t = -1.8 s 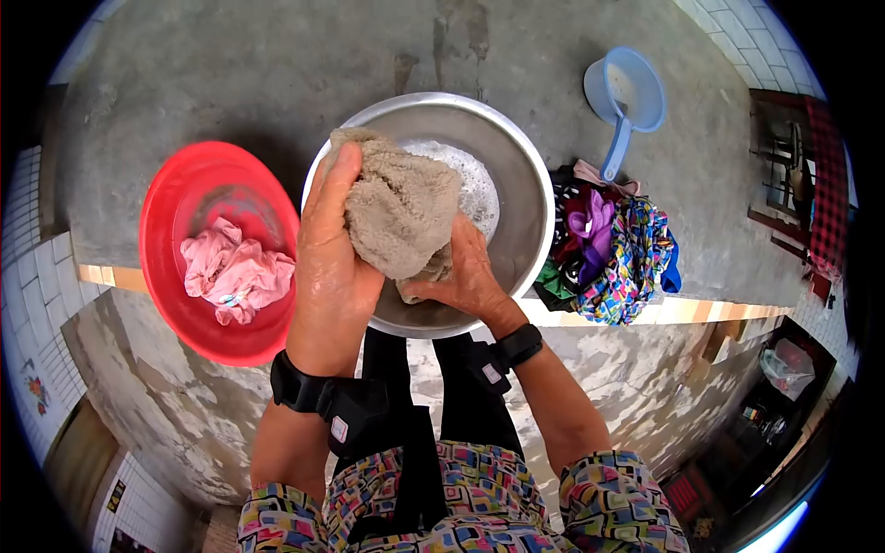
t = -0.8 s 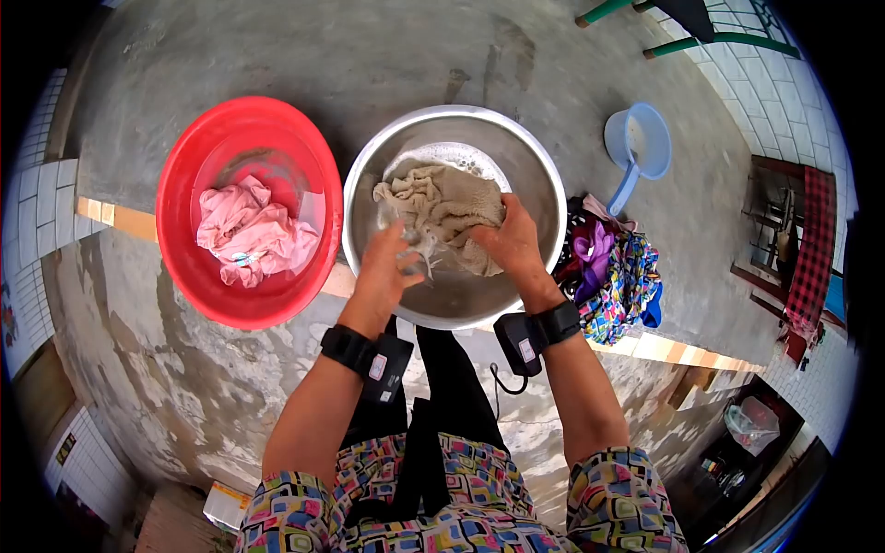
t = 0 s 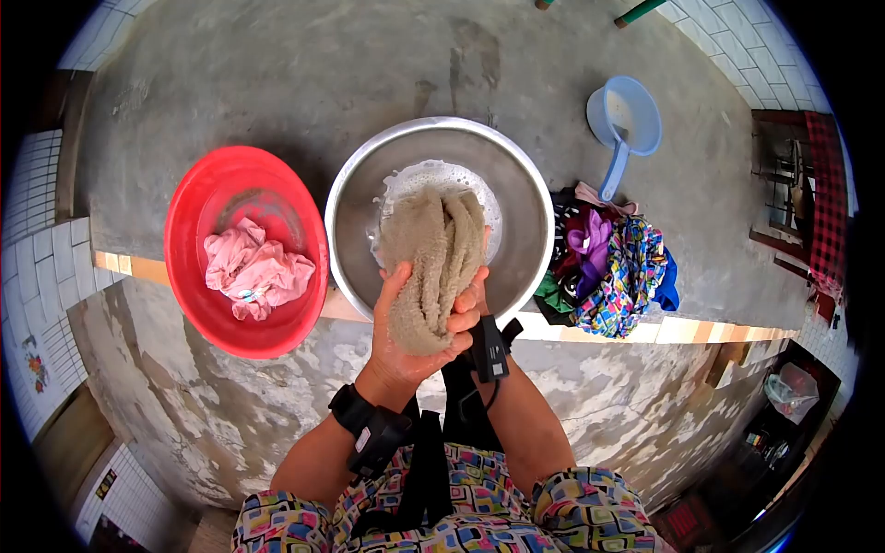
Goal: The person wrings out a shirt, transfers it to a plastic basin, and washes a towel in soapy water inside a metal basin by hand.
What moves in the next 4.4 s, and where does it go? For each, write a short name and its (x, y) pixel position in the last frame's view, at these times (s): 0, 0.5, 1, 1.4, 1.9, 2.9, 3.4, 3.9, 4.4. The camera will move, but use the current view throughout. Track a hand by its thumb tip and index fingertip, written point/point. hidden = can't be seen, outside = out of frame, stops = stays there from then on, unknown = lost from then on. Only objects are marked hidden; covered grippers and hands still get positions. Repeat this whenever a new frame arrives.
tan fuzzy knit garment: (431, 260) (431, 227) (427, 236) (425, 243) (434, 217) (437, 236) (432, 213) (433, 265) (420, 280)
left hand: (391, 254)/(479, 268) (453, 291)/(425, 267) (404, 257)/(438, 269) (383, 273)/(434, 286) (443, 289)/(423, 263) (429, 244)/(416, 251) (454, 269)/(443, 270) (448, 244)/(442, 250) (396, 235)/(444, 247)
right hand: (489, 228)/(417, 231) (422, 226)/(436, 199) (489, 206)/(445, 225) (447, 199)/(415, 195) (416, 225)/(425, 206) (442, 222)/(433, 215) (426, 240)/(415, 240) (430, 239)/(428, 256) (484, 239)/(439, 241)

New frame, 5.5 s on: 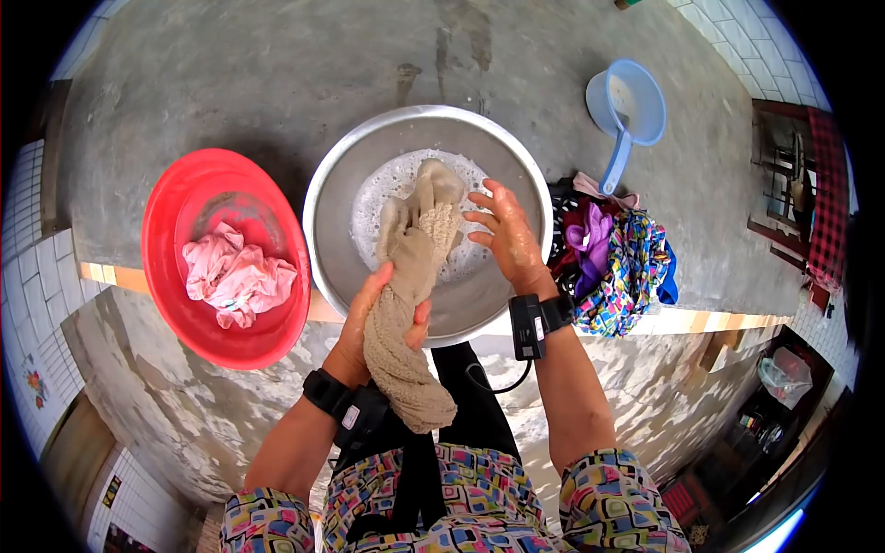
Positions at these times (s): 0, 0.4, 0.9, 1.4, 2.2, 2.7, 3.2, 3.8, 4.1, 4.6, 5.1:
tan fuzzy knit garment: (409, 283) (425, 295) (416, 292) (431, 308) (429, 318) (429, 318) (437, 295) (432, 286) (429, 292) (245, 287) (237, 241)
left hand: (382, 259)/(425, 286) (416, 273)/(445, 301) (433, 277)/(432, 274) (406, 281)/(459, 313) (430, 287)/(455, 308) (444, 284)/(454, 307) (457, 286)/(454, 287) (454, 269)/(445, 274) (443, 266)/(439, 260) (219, 260)/(231, 250) (225, 230)/(215, 226)
right hand: (500, 186)/(471, 186) (454, 207)/(426, 194) (396, 233)/(415, 207) (496, 178)/(445, 164) (444, 240)/(428, 224) (444, 244)/(428, 239) (423, 236)/(420, 233) (418, 229)/(427, 219) (410, 209)/(420, 202) (410, 282)/(413, 275) (624, 294)/(660, 281)

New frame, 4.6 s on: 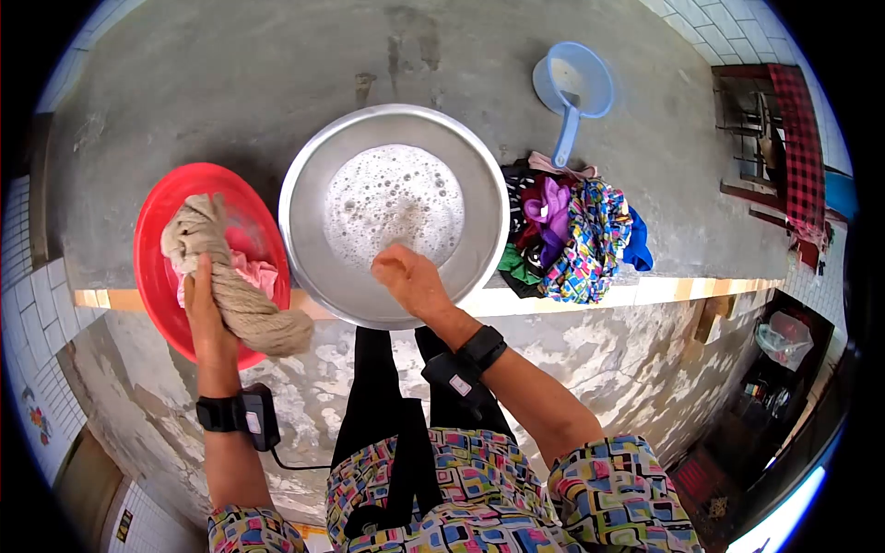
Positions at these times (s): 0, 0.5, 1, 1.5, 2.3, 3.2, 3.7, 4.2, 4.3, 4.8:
tan fuzzy knit garment: (228, 281) (222, 250) (224, 242) stops
multicolored patterned garment with blue fabric: (597, 239) (597, 239) (594, 235) (660, 264) (633, 230) stops
small smooth beige cloth: hidden hidden (629, 228) (629, 228) (629, 228) (492, 216) (383, 221) (383, 224) (389, 221) (378, 225)
left hand: (204, 253)/(215, 247) (210, 239)/(200, 237) (399, 258)/(397, 250) (562, 266)/(571, 244) (561, 267)/(572, 249) (465, 210)/(476, 208) (345, 227)/(344, 230) (366, 210)/(379, 209) (366, 207)/(376, 208) (359, 208)/(366, 215)
right hand: (376, 263)/(379, 258) (586, 256)/(620, 238) (577, 248)/(617, 231) (676, 288)/(683, 271) (635, 237)/(652, 229) (495, 222)/(494, 197) (399, 223)/(406, 207) (373, 211)/(390, 219) (388, 190)/(408, 196) (367, 223)/(376, 219)

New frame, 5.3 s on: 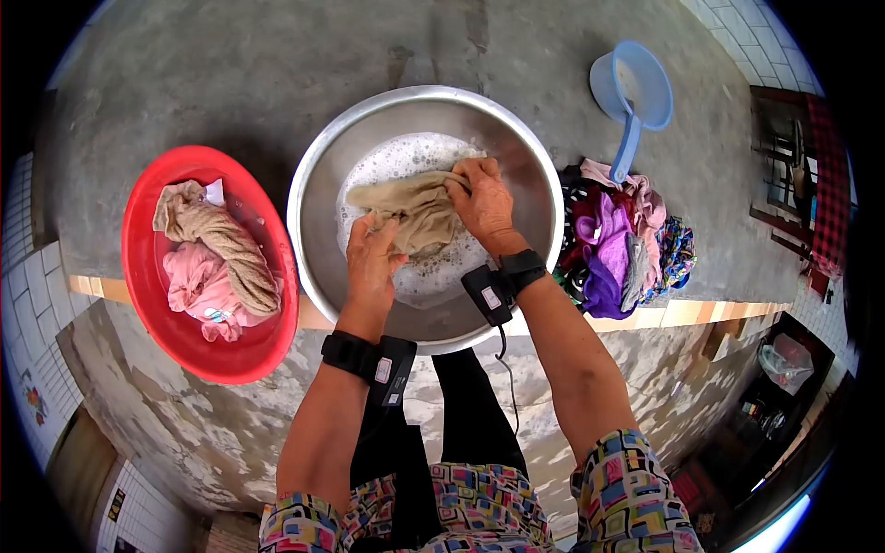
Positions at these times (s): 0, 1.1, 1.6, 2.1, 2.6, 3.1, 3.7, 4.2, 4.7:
small smooth beige cloth: (416, 209) (402, 208) (405, 247) (401, 221) (422, 242) (413, 199) (421, 243) (426, 214) (425, 230)
left hand: (389, 217)/(386, 209) (369, 227)/(359, 228) (399, 236)/(405, 229) (385, 238)/(374, 234) (417, 237)/(427, 230) (388, 256)/(379, 253) (398, 233)/(414, 227) (400, 241)/(395, 243) (401, 230)/(415, 221)
right hand: (436, 184)/(449, 175) (431, 209)/(447, 186) (378, 266)/(389, 270) (433, 228)/(439, 207) (420, 258)/(430, 236) (453, 227)/(456, 211) (402, 256)/(411, 232) (441, 221)/(447, 206) (409, 221)/(420, 202)

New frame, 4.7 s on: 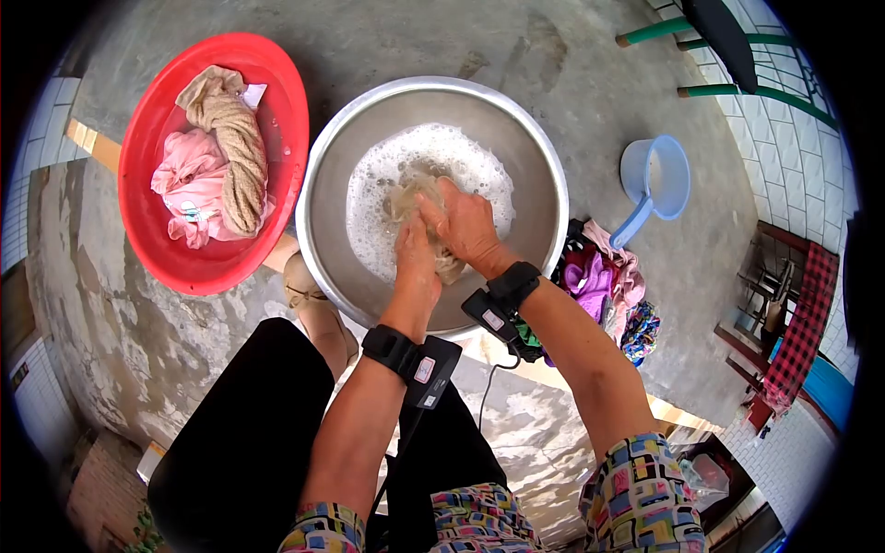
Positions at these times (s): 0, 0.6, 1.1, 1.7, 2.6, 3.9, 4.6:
small smooth beige cloth: (427, 221) (417, 217) (431, 195) (413, 222) (442, 211) (429, 218) (413, 237)
left hand: (413, 206)/(426, 206) (401, 206)/(407, 212) (404, 204)/(397, 199) (400, 207)/(415, 204) (409, 200)/(429, 193) (412, 199)/(438, 189) (399, 197)/(425, 189)
right hand: (423, 202)/(439, 189) (411, 234)/(417, 235) (453, 174)/(465, 164) (403, 231)/(411, 228) (432, 187)/(442, 182) (424, 232)/(421, 204) (424, 234)/(421, 203)

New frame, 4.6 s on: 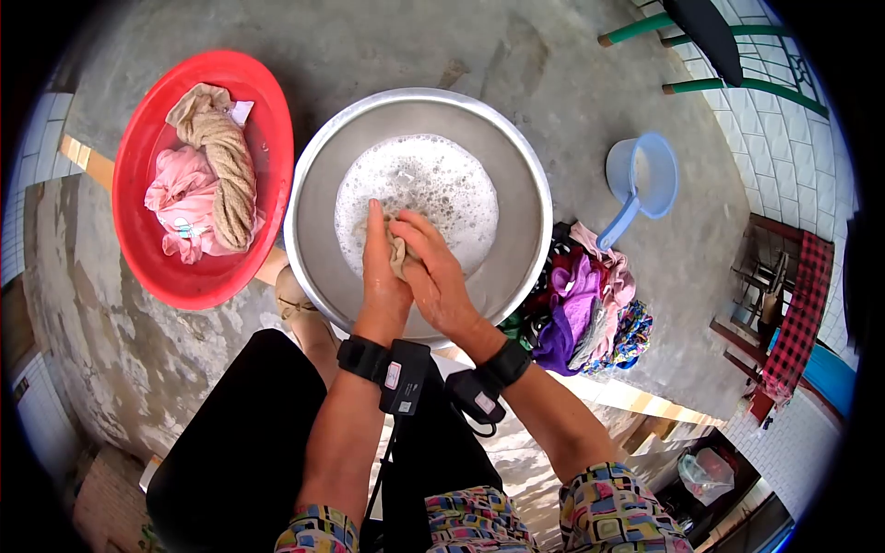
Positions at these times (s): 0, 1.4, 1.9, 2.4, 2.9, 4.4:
small smooth beige cloth: (397, 247) (397, 233) (432, 236) (418, 226) (429, 238) (446, 233)
left hand: (382, 209)/(408, 200) (386, 203)/(417, 195) (419, 214)/(441, 204) (403, 199)/(431, 192) (406, 202)/(428, 195) (429, 201)/(446, 184)
right hand: (407, 245)/(403, 214) (410, 252)/(409, 216) (433, 207)/(432, 178) (427, 227)/(425, 196) (427, 227)/(428, 190) (440, 196)/(443, 170)

